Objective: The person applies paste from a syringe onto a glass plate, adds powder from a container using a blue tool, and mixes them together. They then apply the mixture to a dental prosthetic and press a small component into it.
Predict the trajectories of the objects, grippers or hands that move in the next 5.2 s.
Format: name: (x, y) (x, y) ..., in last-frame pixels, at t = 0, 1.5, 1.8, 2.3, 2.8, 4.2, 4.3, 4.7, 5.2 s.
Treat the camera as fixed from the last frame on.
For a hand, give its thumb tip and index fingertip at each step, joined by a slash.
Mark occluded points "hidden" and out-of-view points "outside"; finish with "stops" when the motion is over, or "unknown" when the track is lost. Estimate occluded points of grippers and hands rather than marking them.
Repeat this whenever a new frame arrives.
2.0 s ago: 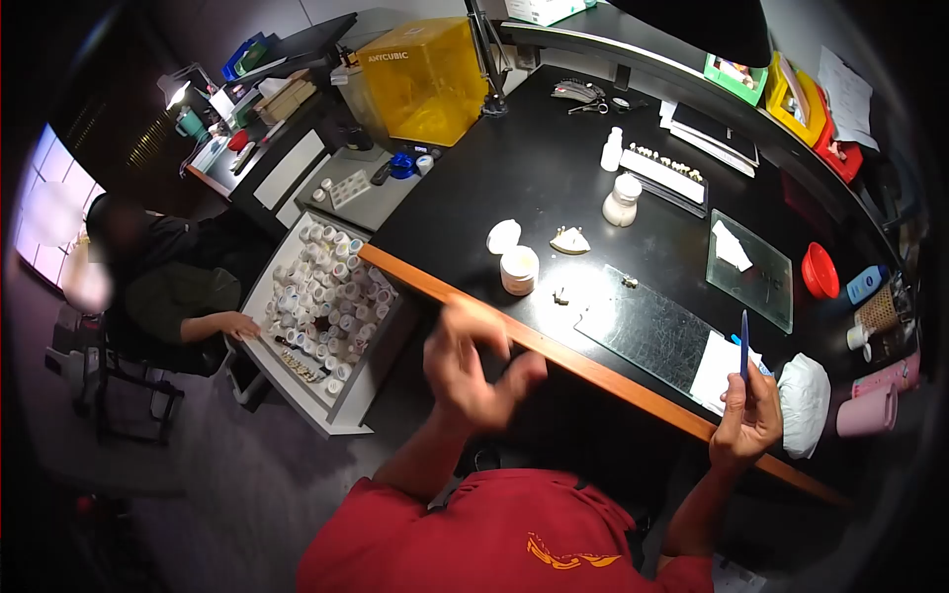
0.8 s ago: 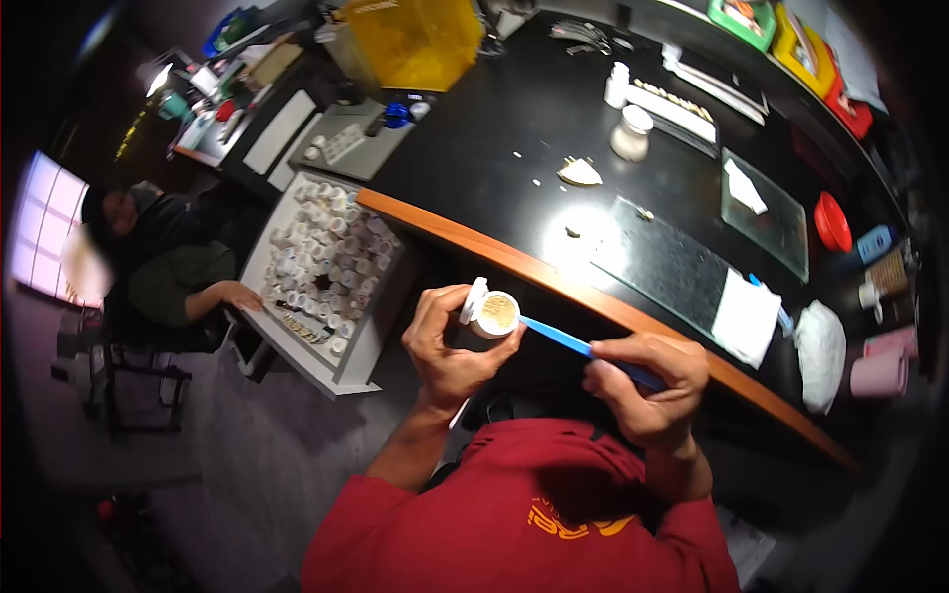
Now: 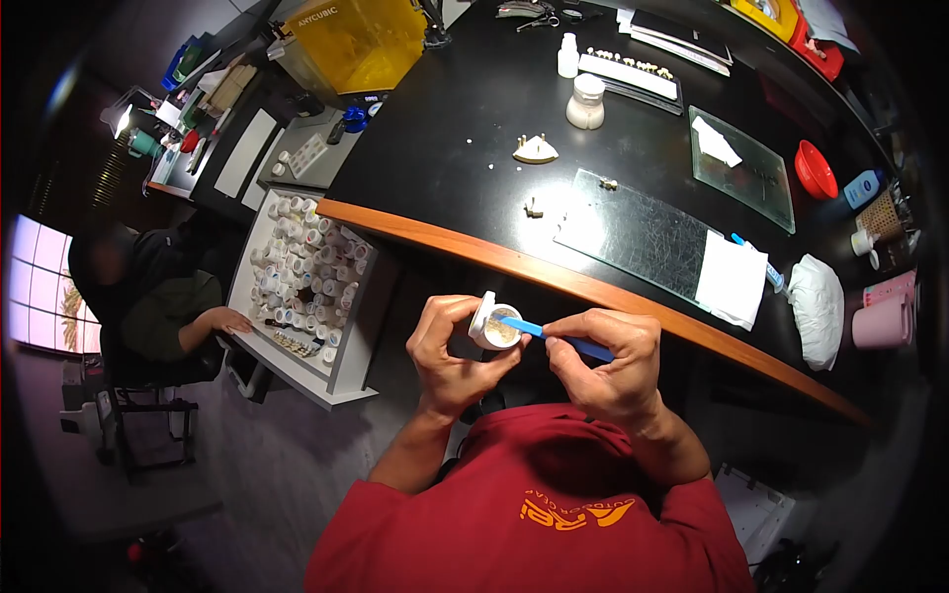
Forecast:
white powder jar with flip lid: (498, 328) (495, 323) (494, 322) (554, 291) (537, 251) (482, 175) (479, 175) (487, 179) hidden
blue spatula: (552, 335) (545, 333) (546, 332) (626, 300) (668, 267) (663, 269) (660, 270) (666, 277) (670, 277)
left hand: (523, 337)/(488, 305) (518, 338)/(487, 302) (517, 336)/(484, 300) (581, 302)/(540, 261) (565, 264)/(525, 220) (498, 191)/(485, 151) (497, 195)/(485, 156) (494, 197)/(491, 154) (492, 193)/(496, 154)
right hand: (557, 343)/(552, 334) (553, 336)/(546, 329) (556, 340)/(549, 333) (640, 308)/(632, 303) (680, 276)/(671, 269) (672, 288)/(674, 271) (668, 287)/(671, 271) (670, 290)/(672, 275) (677, 290)/(676, 277)

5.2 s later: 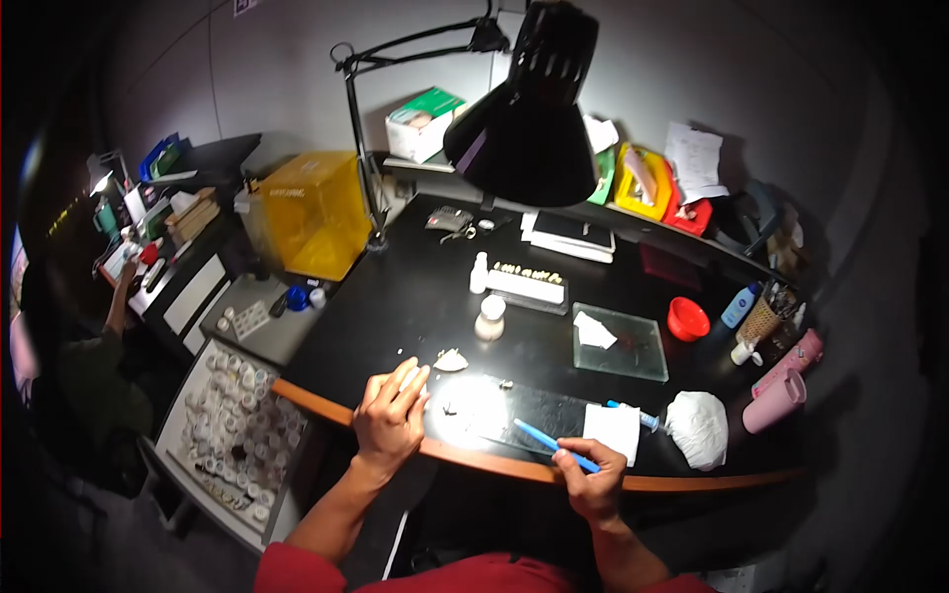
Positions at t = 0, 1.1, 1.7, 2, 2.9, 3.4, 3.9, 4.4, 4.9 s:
small dental die piece: (449, 408) (449, 408) (449, 408) (449, 408) (449, 403) (455, 373) stops
left hand: (421, 398)/(426, 370) (370, 352)/(354, 324) (411, 377)/(391, 325) (412, 376)/(382, 327) (454, 411)/(457, 380) (461, 379)/(465, 350) (453, 400)/(455, 375) (473, 409)/(475, 402) (460, 406)/(461, 402)

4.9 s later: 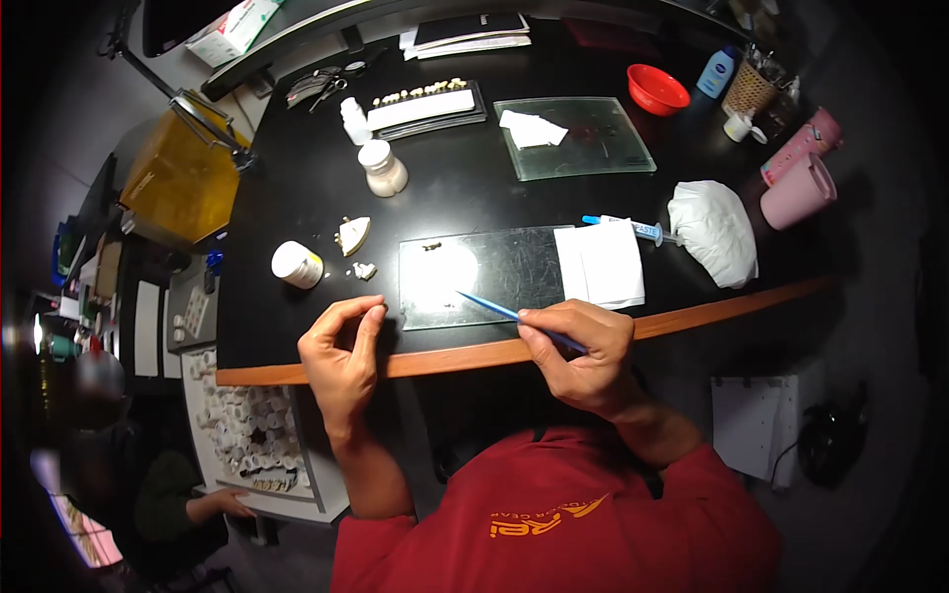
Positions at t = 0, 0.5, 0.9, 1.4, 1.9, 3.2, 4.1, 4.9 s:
blue spatula: (516, 317) (522, 285) (510, 285) (495, 273) (496, 276) (499, 281) (516, 279) (516, 279)
right hand: (528, 331)/(528, 320) (542, 292)/(549, 290) (533, 290)/(536, 282) (516, 273)/(517, 266) (519, 276)/(516, 267) (523, 280)/(515, 261) (568, 310)/(567, 299) (564, 310)/(563, 302)

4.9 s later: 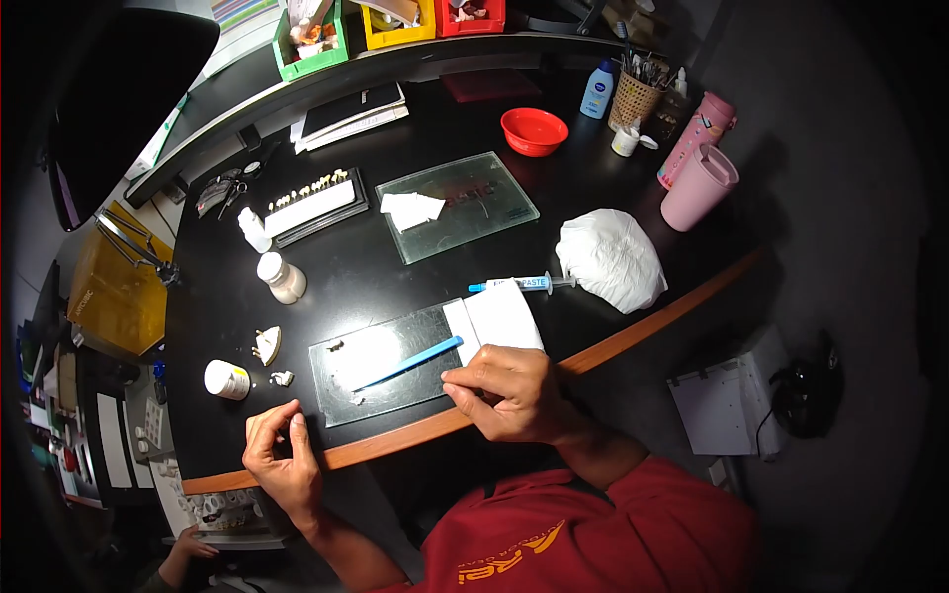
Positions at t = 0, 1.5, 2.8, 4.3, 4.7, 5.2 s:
tiny white dental crown: hidden hidden hidden (302, 418) (278, 431) (276, 436)
left hand: (294, 417)/(294, 404) (300, 414)/(292, 407) (300, 415)/(292, 404) (309, 420)/(283, 405) (281, 433)/(270, 423) (283, 438)/(270, 433)

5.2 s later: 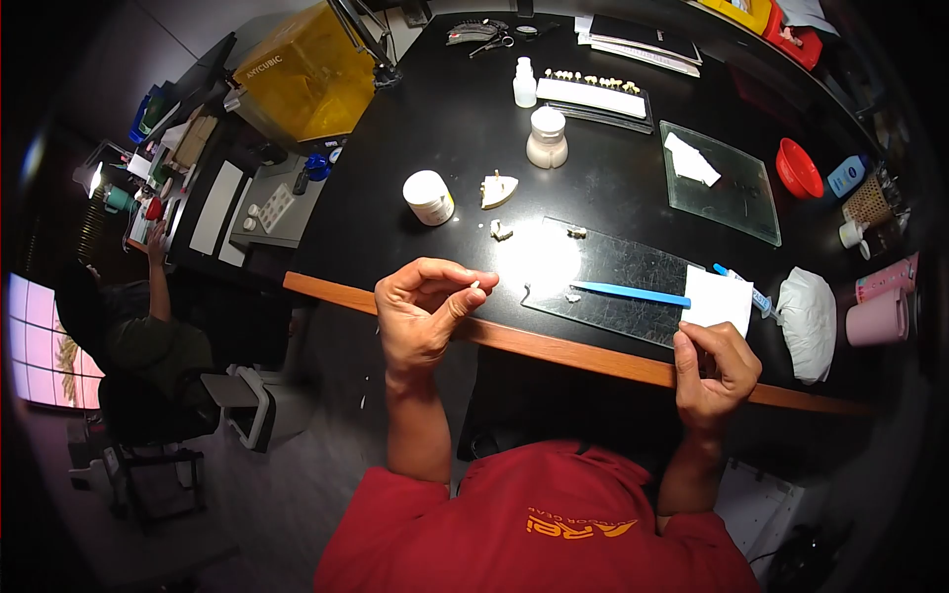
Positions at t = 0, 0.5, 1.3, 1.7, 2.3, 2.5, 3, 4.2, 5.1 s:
left hand: (482, 292)/(471, 278) (491, 286)/(470, 258) (229, 311)/(224, 298) (203, 313)/(187, 314) (207, 313)/(197, 324) (207, 310)/(193, 321) (199, 317)/(197, 325) (190, 334)/(190, 355) (179, 330)/(179, 348)

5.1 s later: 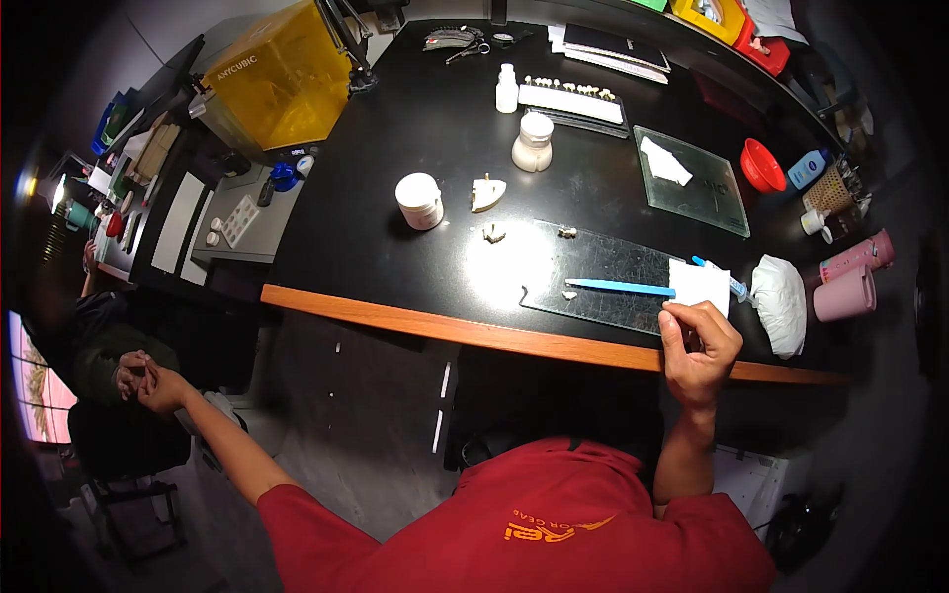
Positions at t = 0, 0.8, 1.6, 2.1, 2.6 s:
left hand: (145, 355)/(146, 374) (305, 221)/(292, 205) (308, 219)/(315, 227) stops

